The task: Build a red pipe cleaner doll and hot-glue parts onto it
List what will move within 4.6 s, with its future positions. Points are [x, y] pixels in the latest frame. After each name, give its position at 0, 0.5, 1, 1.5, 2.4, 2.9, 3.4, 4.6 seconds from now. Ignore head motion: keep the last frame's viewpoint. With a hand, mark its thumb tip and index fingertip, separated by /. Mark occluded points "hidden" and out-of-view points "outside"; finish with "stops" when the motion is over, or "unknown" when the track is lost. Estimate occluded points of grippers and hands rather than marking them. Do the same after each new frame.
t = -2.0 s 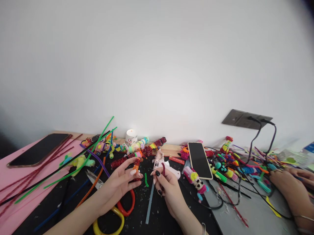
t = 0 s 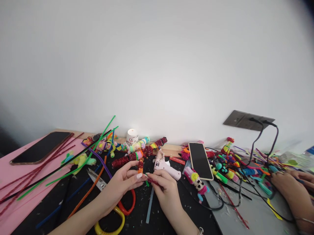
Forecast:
red and orange pipe cleaner doll: [141, 168] [140, 167] [141, 168] [139, 165] [139, 167] [139, 165] [141, 169] [142, 174]
short dark red pipe cleaner: [153, 181] [152, 182] [155, 181] [167, 169] [161, 173] [163, 168] [154, 176] [150, 176]
left hand: [142, 172]/[141, 162] [143, 171]/[141, 160] [144, 172]/[142, 161] [141, 169]/[138, 159] [142, 171]/[138, 160] [141, 171]/[138, 160] [144, 176]/[142, 162] [145, 182]/[144, 169]
right hand: [152, 180]/[144, 175] [153, 181]/[145, 173] [152, 180]/[149, 180] [157, 174]/[155, 174] [157, 176]/[154, 175] [162, 169]/[156, 170] [156, 174]/[154, 182] [154, 177]/[153, 183]

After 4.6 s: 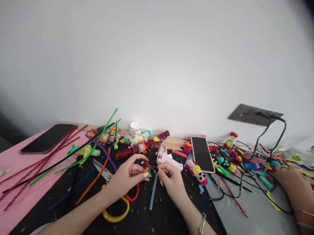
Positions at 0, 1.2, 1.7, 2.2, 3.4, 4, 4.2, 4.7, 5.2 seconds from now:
red and orange pipe cleaner doll: [146, 166] [147, 167] [147, 168] [147, 168] [148, 170] [149, 174] [148, 176] [150, 183] [150, 186]
left hand: [149, 173]/[147, 160] [149, 175]/[148, 162] [149, 176]/[148, 163] [150, 176]/[148, 163] [149, 171]/[149, 164] [148, 175]/[149, 169] [149, 176]/[148, 171] [149, 184]/[149, 178] [149, 187]/[149, 181]
right hand: [157, 169]/[156, 174] [154, 172]/[154, 178] [154, 170]/[156, 177] [153, 171]/[157, 180] [153, 172]/[156, 179] [153, 178]/[154, 183] [151, 179]/[155, 184] [150, 187]/[152, 188] [149, 192]/[152, 187]

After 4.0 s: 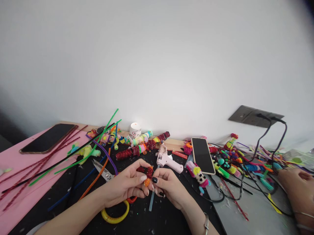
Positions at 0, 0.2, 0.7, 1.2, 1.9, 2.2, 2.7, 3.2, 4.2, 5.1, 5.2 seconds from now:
red and orange pipe cleaner doll: [149, 175] [148, 177] [150, 184] [150, 187] [150, 187] [150, 185] [148, 173] [148, 167] [144, 160] [145, 159] [144, 158]
short dark red pipe cleaner: hidden hidden hidden hidden hidden hidden hidden [155, 171] [155, 164] stops
left hand: [148, 176]/[149, 170] [149, 177]/[148, 172] [149, 185]/[149, 179] [149, 188]/[149, 182] [149, 188]/[149, 182] [149, 186]/[149, 181] [147, 173]/[150, 166] [149, 174]/[149, 161] [145, 166]/[145, 152] [145, 165]/[145, 153] [144, 163]/[143, 152]
right hand: [153, 179]/[154, 184] [151, 180]/[155, 185] [150, 188]/[152, 189] [149, 193]/[152, 189] [149, 193]/[152, 188] [148, 191]/[151, 188] [153, 178]/[153, 179] [157, 170]/[155, 168] [161, 167]/[159, 162] [162, 170]/[160, 160] [165, 167]/[165, 156]

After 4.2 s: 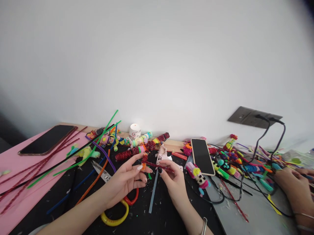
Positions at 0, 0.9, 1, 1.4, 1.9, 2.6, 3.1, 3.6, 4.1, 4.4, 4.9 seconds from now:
red and orange pipe cleaner doll: [144, 162] [144, 160] [143, 159] [143, 158] [141, 155] stops
left hand: [144, 167]/[145, 154] [145, 167]/[145, 155] [143, 165]/[143, 153] [142, 164]/[142, 152] [140, 161]/[140, 150] [141, 161]/[140, 151] [142, 162]/[141, 150] [141, 161]/[140, 150] [140, 162]/[139, 151] stops
right hand: [160, 168]/[159, 163] [162, 171]/[160, 162] [165, 168]/[164, 157] [172, 166]/[171, 155] [170, 164]/[168, 156] [160, 170]/[159, 165] unknown

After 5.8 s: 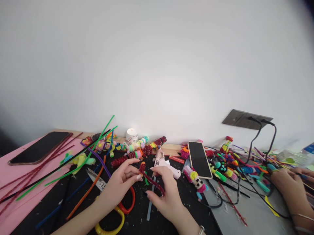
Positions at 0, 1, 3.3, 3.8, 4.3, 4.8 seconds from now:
red and orange pipe cleaner doll: [142, 168] [140, 171] [136, 163] [137, 163] [137, 163] [141, 169]
short dark red pipe cleaner: [154, 183] [157, 185] [149, 175] [150, 176] [150, 176] [151, 179]
left hand: [141, 174]/[140, 161] [138, 173]/[138, 162] [138, 168]/[132, 157] [138, 168]/[132, 157] [139, 169]/[133, 157] [139, 173]/[138, 161]
right hand: [150, 189]/[152, 171] [153, 183]/[145, 178] unknown

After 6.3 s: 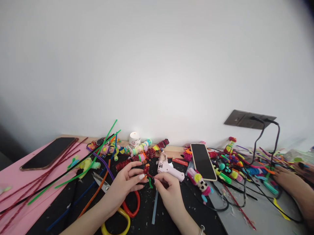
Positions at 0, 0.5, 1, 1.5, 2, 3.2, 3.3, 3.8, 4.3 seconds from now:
red and orange pipe cleaner doll: [146, 172] [148, 169] [147, 172] [146, 173] [142, 175] [144, 179] [144, 180] [147, 184] [147, 174]
short dark red pipe cleaner: [153, 177] [155, 173] [154, 174] [152, 178] [148, 180] [159, 176] [159, 177] [159, 183] [161, 178]
left hand: [144, 173]/[142, 164] [138, 168]/[138, 163] [140, 171]/[137, 162] [145, 181]/[145, 162] [142, 180]/[147, 168] [147, 185]/[151, 170] [147, 186]/[151, 170] [150, 191]/[154, 174] [147, 178]/[147, 168]
right hand: [155, 179]/[153, 183] [157, 176]/[155, 181] [157, 177]/[155, 182] [155, 180]/[153, 183] [151, 183]/[149, 187] [154, 176]/[155, 178] [152, 178]/[154, 180] [149, 183]/[153, 184] [152, 177]/[154, 177]

